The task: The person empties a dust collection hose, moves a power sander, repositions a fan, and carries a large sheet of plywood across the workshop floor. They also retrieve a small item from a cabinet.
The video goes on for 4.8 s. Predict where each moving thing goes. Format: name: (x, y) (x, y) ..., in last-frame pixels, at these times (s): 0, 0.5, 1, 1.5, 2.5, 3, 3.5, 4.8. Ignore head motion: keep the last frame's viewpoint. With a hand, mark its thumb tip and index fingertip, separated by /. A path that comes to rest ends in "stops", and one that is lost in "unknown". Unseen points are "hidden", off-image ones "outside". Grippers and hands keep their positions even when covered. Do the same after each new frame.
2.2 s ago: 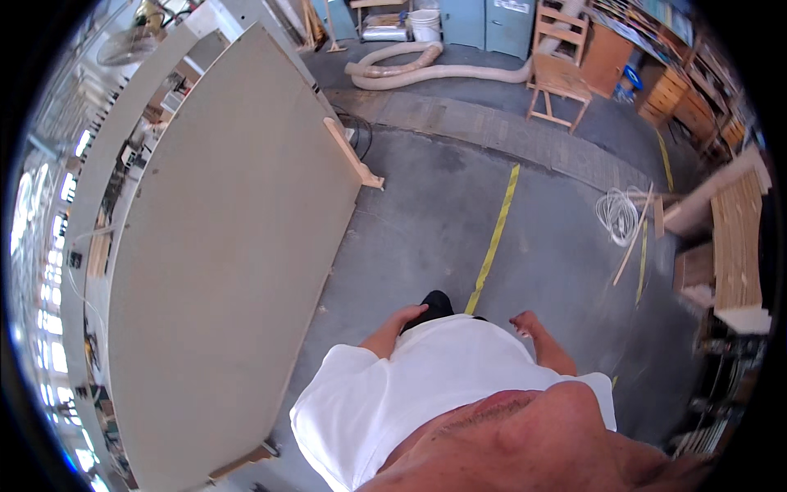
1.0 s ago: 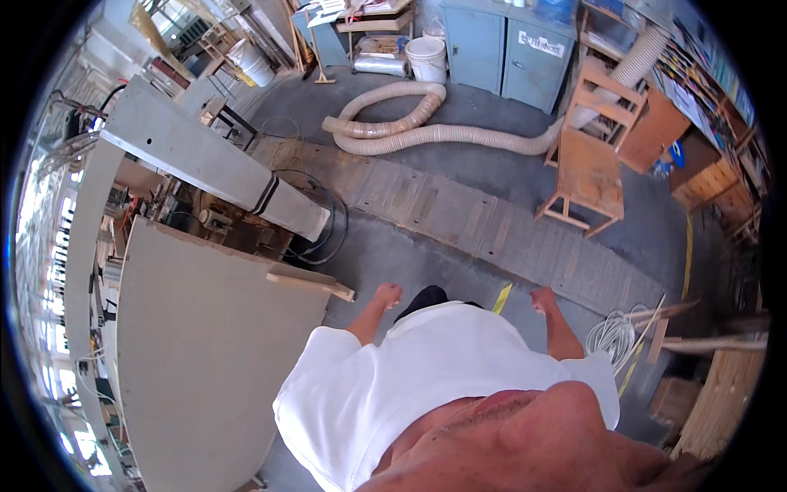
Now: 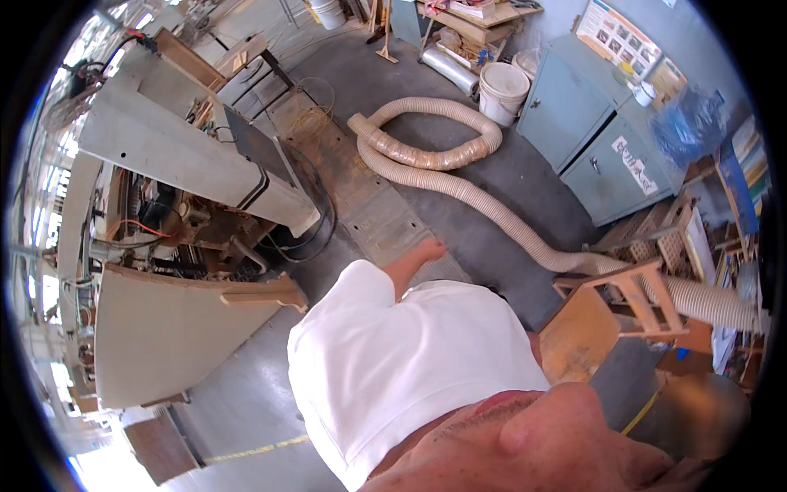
blue metal cabinet door with white label: (612, 171) (612, 171) (612, 171) (612, 171) (619, 185) (621, 219) (627, 222) (627, 222)
left hand: (448, 248)/(444, 249) (427, 246)/(424, 245) (506, 168)/(502, 170) (497, 218)/(493, 224) (501, 228)/(496, 233) (503, 225)/(497, 231) (499, 225)/(493, 230) (601, 146)/(607, 143)
right hand: (521, 331)/(518, 336) (558, 264)/(558, 268) (562, 266)/(565, 268) (577, 236)/(576, 241) (590, 181)/(595, 178) (579, 223)/(584, 223) (547, 209)/(555, 214) (636, 189)/(638, 191)

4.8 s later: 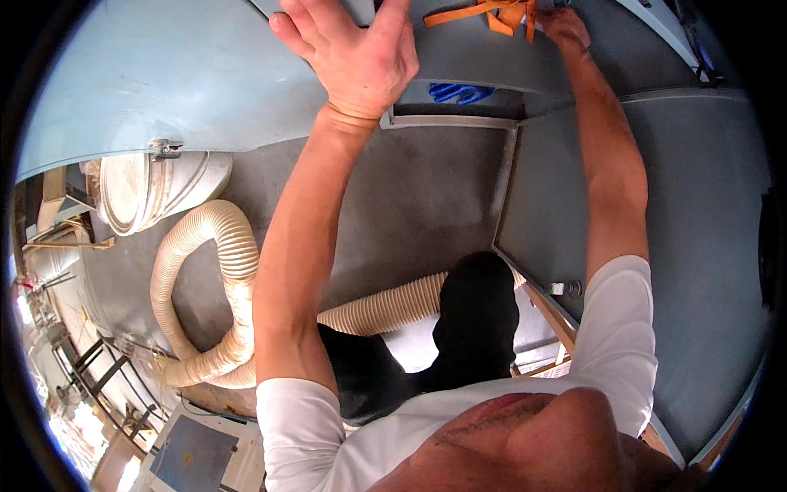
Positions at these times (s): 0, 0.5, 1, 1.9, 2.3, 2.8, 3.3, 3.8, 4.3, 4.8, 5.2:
white sheet of paper: (531, 21) (538, 18) (550, 13) (431, 137) (403, 183) (401, 229) (405, 237) (402, 238) (407, 239) (392, 244) (353, 302)
dark-framed eyeglasses: hidden hidden hidden hidden hidden hidden hidden (670, 6) (679, 68) (443, 164) (342, 333)
left hand: (389, 19)/outside (391, 21)/outside (395, 25)/outside (434, 139)/(432, 138) (398, 210)/(394, 208) (398, 231)/(377, 200) (397, 236)/(401, 220) (395, 238)/(397, 223) (401, 236)/(405, 224) (374, 233)/(384, 225) (321, 314)/(349, 305)
right hand: (552, 10)/(559, 10) (558, 4)/outside (575, 15)/(587, 12) (475, 178)/(481, 170) (578, 90)/(584, 83) outside unknown

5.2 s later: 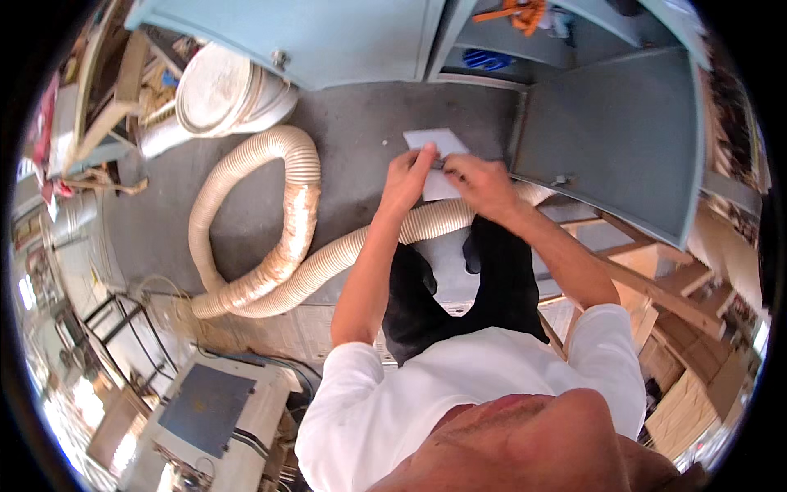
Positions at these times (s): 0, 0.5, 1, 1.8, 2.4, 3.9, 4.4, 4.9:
blue metal cabinet door with white label: (609, 139) (609, 139) (605, 111) hidden hidden hidden hidden hidden
white sheet of paper: (437, 160) (408, 315) (358, 384) (396, 478) outside (223, 464) (207, 415) (192, 387)
dark-framed eyeglasses: (439, 164) (397, 298) (338, 380) (434, 472) (407, 486) (233, 456) (192, 409) (176, 388)
left hand: (431, 145)/(437, 157) (377, 274)/(398, 289) (299, 374)/(330, 366) outside/(409, 459) outside (236, 471)/(235, 459) (196, 421)/(205, 411) (182, 393)/(194, 386)
right hand: (455, 174)/(454, 165) (669, 212)/(685, 198) (615, 132)/(595, 141) (465, 478)/(457, 451) (412, 460)/(407, 453) (228, 452)/(234, 447) (183, 410)/(193, 408) (172, 401)/(174, 385)

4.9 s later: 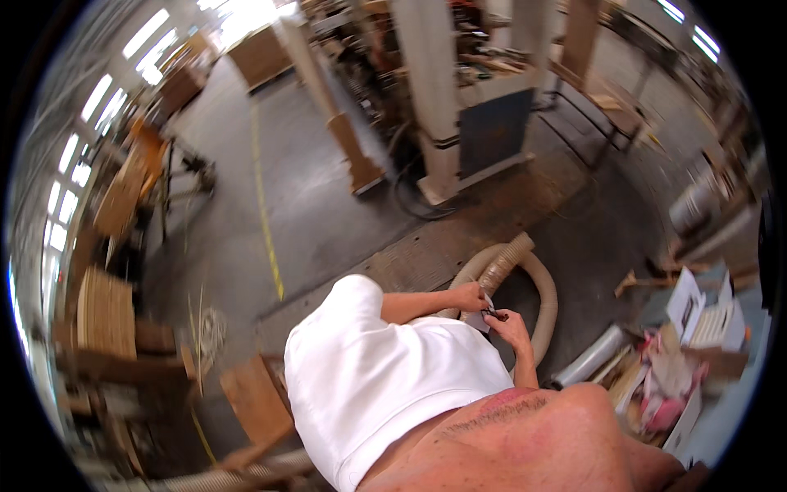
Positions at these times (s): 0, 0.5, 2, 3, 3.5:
white sheet of paper: (478, 314) (468, 304) (480, 281) (512, 244) (564, 188)
dark-framed eyeglasses: (489, 311) (478, 307) (480, 312) (523, 277) (589, 259)
left hand: (485, 305)/(480, 305) (470, 303)/(467, 304) (478, 290)/(476, 288) (507, 248)/(509, 249) (541, 218)/(547, 213)
right hand: (487, 318)/(491, 316) (485, 305)/(488, 305) (504, 319)/(503, 319) (558, 278)/(555, 275) (639, 287)/(644, 278)

